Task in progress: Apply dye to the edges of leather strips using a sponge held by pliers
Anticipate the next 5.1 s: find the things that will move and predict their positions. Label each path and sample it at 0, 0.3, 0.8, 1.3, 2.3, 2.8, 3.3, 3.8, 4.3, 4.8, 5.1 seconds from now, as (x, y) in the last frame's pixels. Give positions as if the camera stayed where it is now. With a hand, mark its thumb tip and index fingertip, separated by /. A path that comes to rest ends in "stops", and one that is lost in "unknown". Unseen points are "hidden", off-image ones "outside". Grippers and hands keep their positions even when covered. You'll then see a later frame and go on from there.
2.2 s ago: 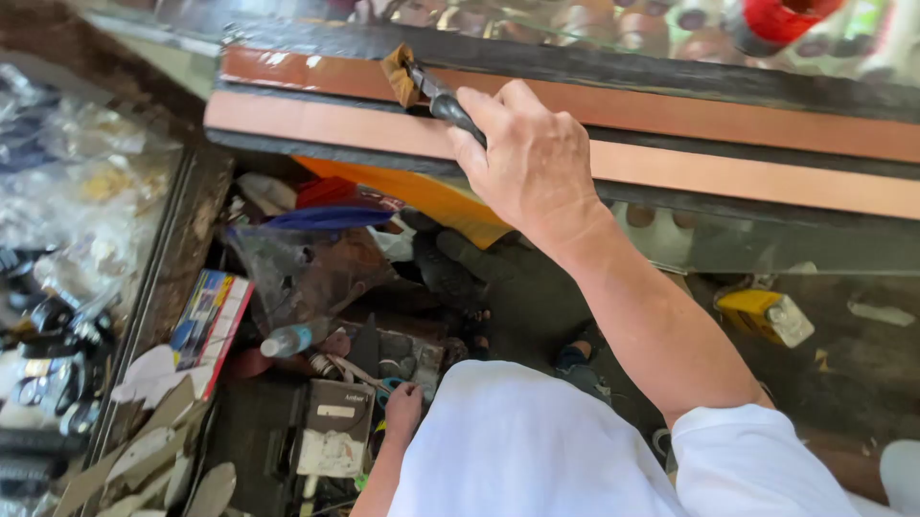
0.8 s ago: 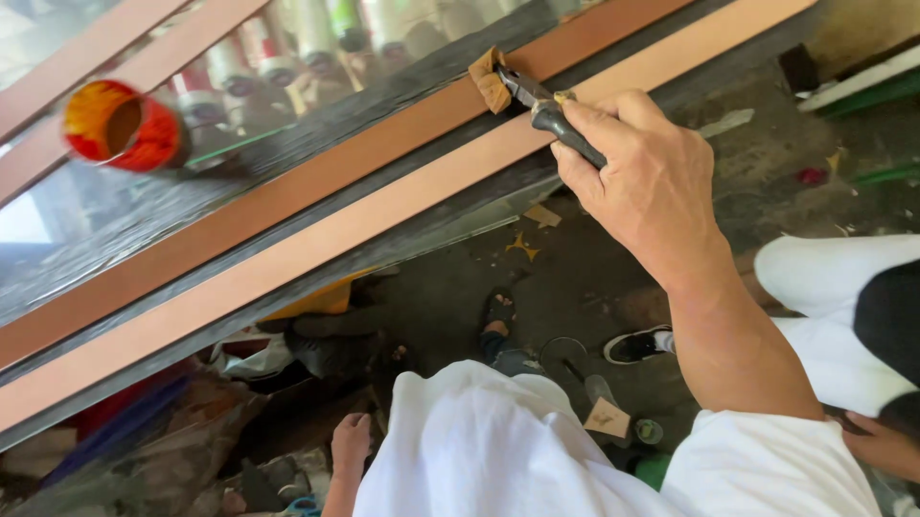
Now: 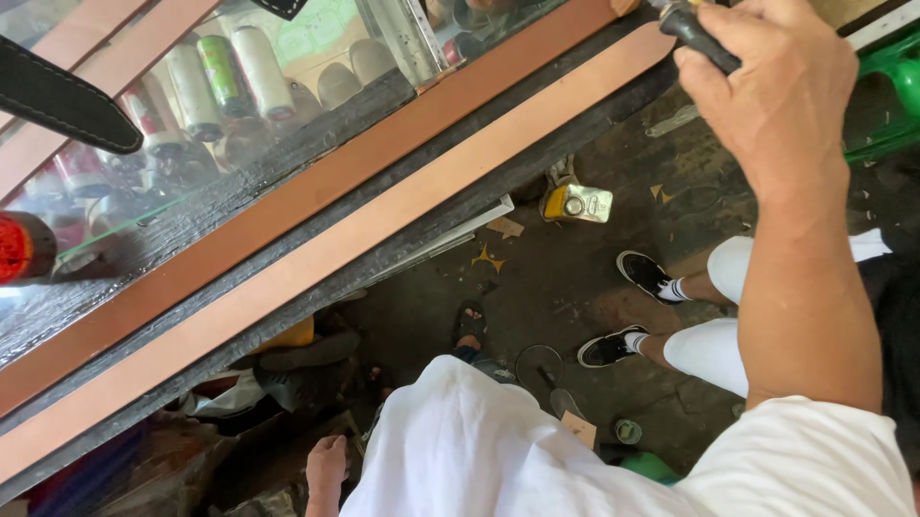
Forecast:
black-handled pliers with sponge: (678, 20) (742, 5) (342, 175) outside outside outside outside outside outside outside outside
left hand: (339, 435)/(345, 441) (331, 439)/(335, 443) (310, 451)/(320, 452) outside outside outside (306, 516)/(317, 511) outside outside outside outside
right hand: (690, 50)/(695, 7) (732, 19)/(772, 42) (382, 223)/(385, 181) outside outside outside outside outside outside outside outside

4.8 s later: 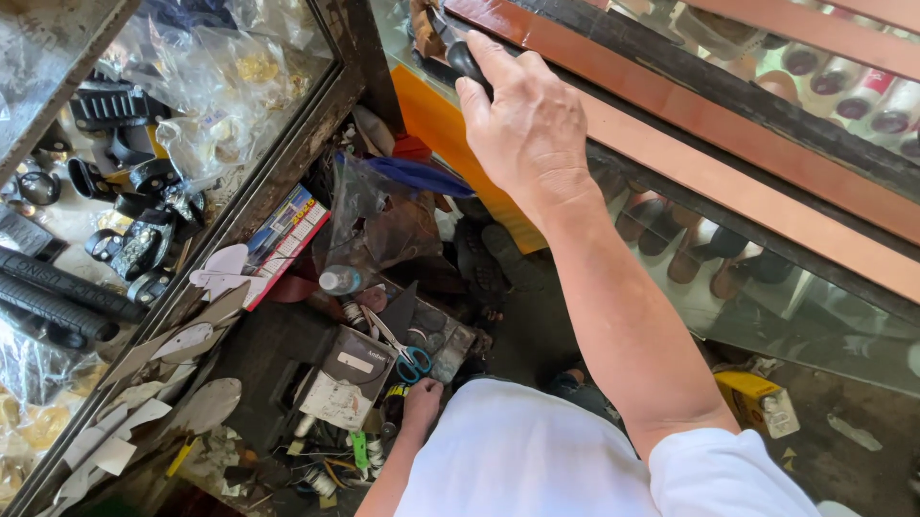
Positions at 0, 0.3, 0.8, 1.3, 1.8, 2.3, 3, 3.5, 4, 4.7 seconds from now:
black-handled pliers with sponge: (456, 50) (480, 67) (580, 120) (720, 190) (874, 278) outside outside outside outside outside
left hand: (440, 384)/(444, 389) (442, 381)/(445, 388) (439, 372)/(438, 380) (440, 368)/(437, 378) (464, 365)/(461, 376) (500, 365)/(493, 370) (558, 358)/(546, 360) (580, 367)/(568, 371) (569, 373)/(556, 377) (479, 349)/(476, 354)
right hand: (465, 79)/(471, 25) (490, 101)/(496, 40) (585, 163)/(602, 117) (716, 243)/(741, 201) (862, 330)/(895, 294) outside outside outside outside outside

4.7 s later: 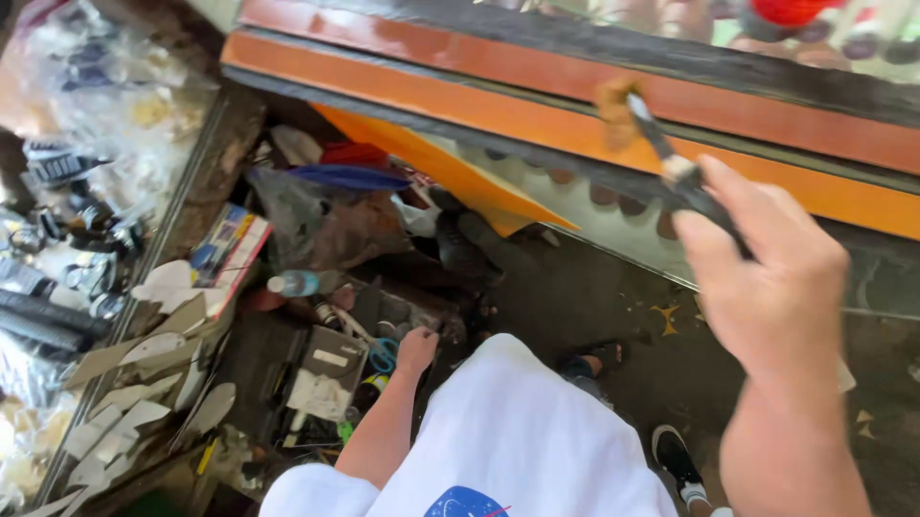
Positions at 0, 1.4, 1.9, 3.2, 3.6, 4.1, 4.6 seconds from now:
black-handled pliers with sponge: (666, 155) (222, 44) (326, 89) outside outside outside outside
left hand: (435, 333)/(437, 339) (398, 356)/(404, 361) (398, 355)/(402, 362) (471, 335)/(467, 341) (513, 335)/(508, 337) (536, 343)/(530, 347) (536, 329)/(531, 335)
right hand: (692, 217)/(703, 169) (236, 75)/(237, 26) (338, 129)/(344, 83) (906, 320)/outside outside outside outside

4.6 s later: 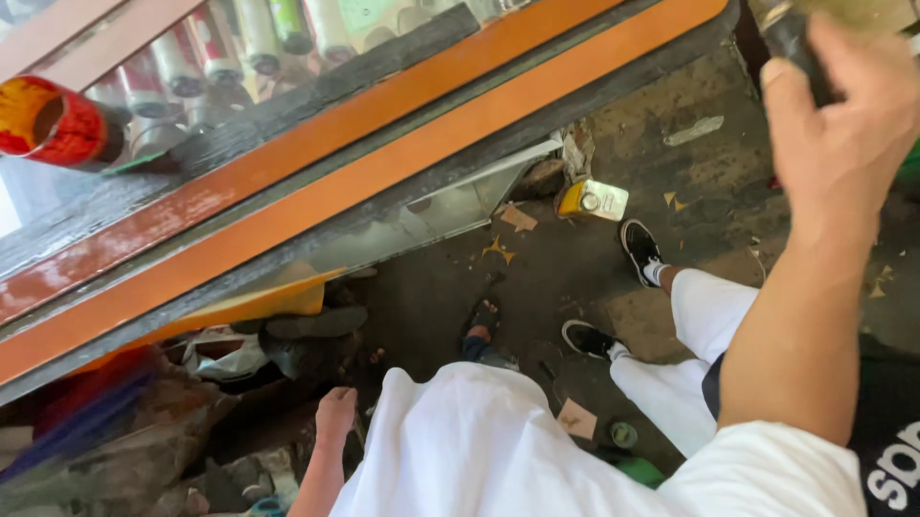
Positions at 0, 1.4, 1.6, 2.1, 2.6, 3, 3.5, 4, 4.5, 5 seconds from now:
black-handled pliers with sponge: (785, 34) (148, 325) (293, 252) (646, 84) (760, 50) (413, 193) (716, 46) (648, 73) (697, 59) (611, 82)
left hand: (352, 391)/(358, 395) (283, 462)/(293, 466) (290, 440)/(296, 444) (342, 411)/(347, 417) (345, 410)/(348, 413) (338, 411)/(341, 413) (351, 405)/(354, 411) (348, 405)/(353, 410) (354, 395)/(356, 398) (348, 404)/(351, 410)
right hand: (780, 62)/(799, 51) (193, 358)/(162, 330) (332, 292)/(315, 260) (659, 124)/(679, 92) (761, 85)/(779, 53) (450, 230)/(449, 204) (728, 93)/(746, 59) (662, 126)/(673, 80) (709, 104)/(727, 66) (633, 131)/(643, 103)

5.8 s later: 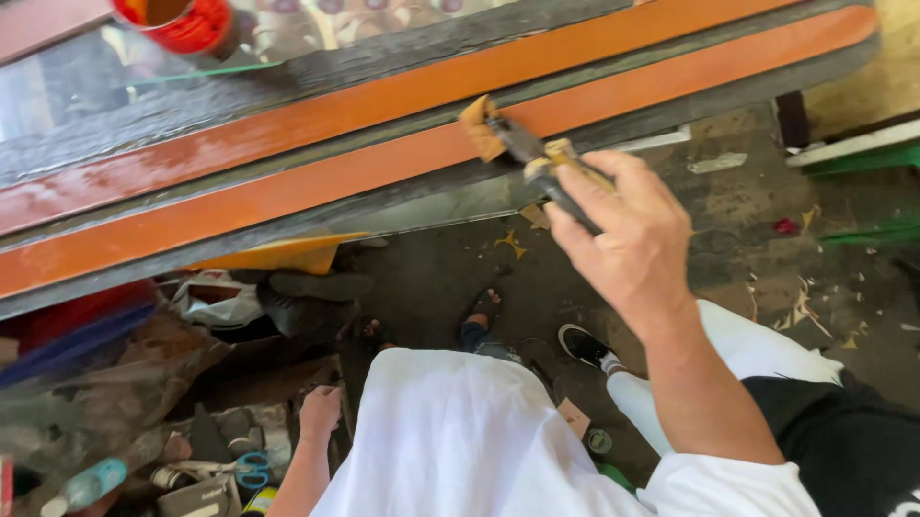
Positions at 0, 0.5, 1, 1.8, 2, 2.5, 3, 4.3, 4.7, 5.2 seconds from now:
black-handled pliers with sponge: (532, 155) (848, 65) (832, 50) outside outside outside (232, 36) outside outside outside
left hand: (337, 390)/(340, 394) (364, 357)/(364, 360) (338, 376)/(345, 382) (234, 441)/(237, 447) (236, 431)/(244, 433) (258, 432)/(270, 441) (285, 454)/(298, 470) (272, 470)/(286, 473) (267, 448)/(272, 466) (261, 456)/(271, 468)
right hand: (557, 202)/(563, 168) (847, 121)/(877, 92) (838, 114)/(842, 115) outside outside unknown

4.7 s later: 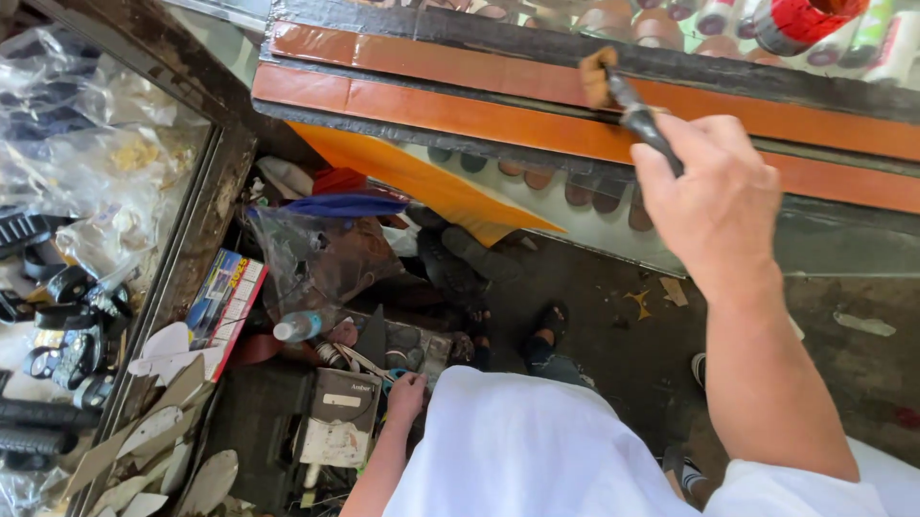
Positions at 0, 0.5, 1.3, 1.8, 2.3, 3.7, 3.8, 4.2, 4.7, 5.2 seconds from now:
black-handled pliers with sponge: (632, 109) (310, 45) (485, 90) (786, 158) outside outside outside outside outside outside
left hand: (424, 374)/(422, 392) (420, 378)/(423, 393) (421, 364)/(425, 373) (430, 356)/(429, 371) (463, 353)/(461, 365) (522, 355)/(516, 367) (520, 356)/(520, 371) (526, 353)/(524, 368) (521, 358)/(514, 369) (523, 356)/(522, 372)
right hand: (640, 151)/(645, 116) (328, 71)/(338, 40) (494, 128)/(510, 102) (795, 198)/(805, 173) outside outside unknown

